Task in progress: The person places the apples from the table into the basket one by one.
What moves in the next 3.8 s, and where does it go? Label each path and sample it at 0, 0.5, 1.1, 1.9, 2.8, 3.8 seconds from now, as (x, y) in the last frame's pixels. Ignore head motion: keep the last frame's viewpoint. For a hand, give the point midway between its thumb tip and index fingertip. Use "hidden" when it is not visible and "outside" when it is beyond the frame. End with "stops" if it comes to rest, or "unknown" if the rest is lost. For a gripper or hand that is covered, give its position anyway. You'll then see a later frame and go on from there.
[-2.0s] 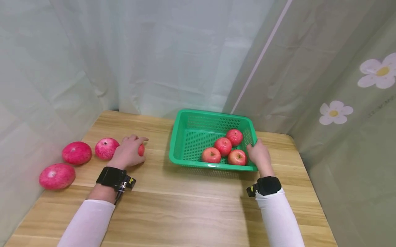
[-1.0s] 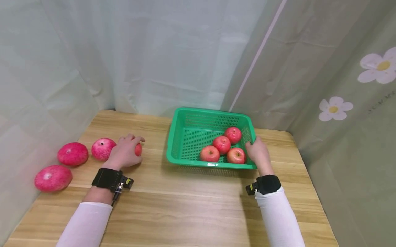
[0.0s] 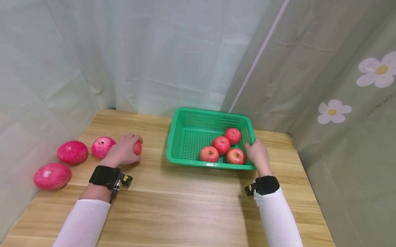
small red apple: (135, 148) (137, 147) (140, 142) (153, 130) (183, 131) hidden
left hand: (134, 150) (136, 148) (139, 142) (150, 130) (183, 133) unknown

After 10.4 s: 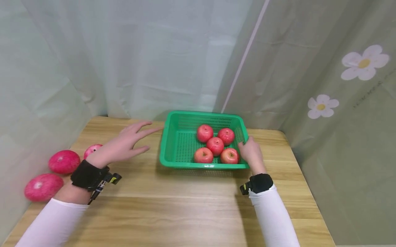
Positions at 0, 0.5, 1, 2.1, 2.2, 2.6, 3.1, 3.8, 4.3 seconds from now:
pinkish-red apple with a dark-centered pale patch: (94, 152) (94, 152) (94, 152) (100, 155) (99, 155) (100, 158) stops
left hand: (147, 138) (117, 149) (105, 153) (100, 154) (100, 154) (102, 160) stops

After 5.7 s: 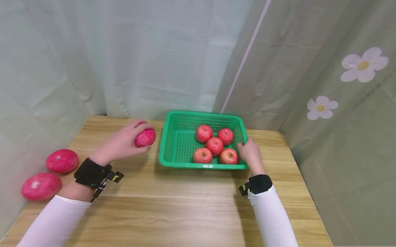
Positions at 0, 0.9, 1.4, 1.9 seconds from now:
pinkish-red apple with a dark-centered pale patch: (144, 137) (181, 141) (184, 147) hidden
left hand: (145, 138) (179, 143) (180, 149) unknown

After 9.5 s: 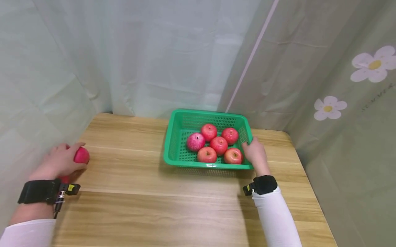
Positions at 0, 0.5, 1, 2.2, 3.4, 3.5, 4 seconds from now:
deep pinkish-red apple: (77, 156) (79, 155) (80, 156) (90, 147) (146, 133) (151, 131) (172, 127)
left hand: (75, 156) (78, 155) (78, 156) (90, 146) (146, 134) (151, 132) (170, 130)

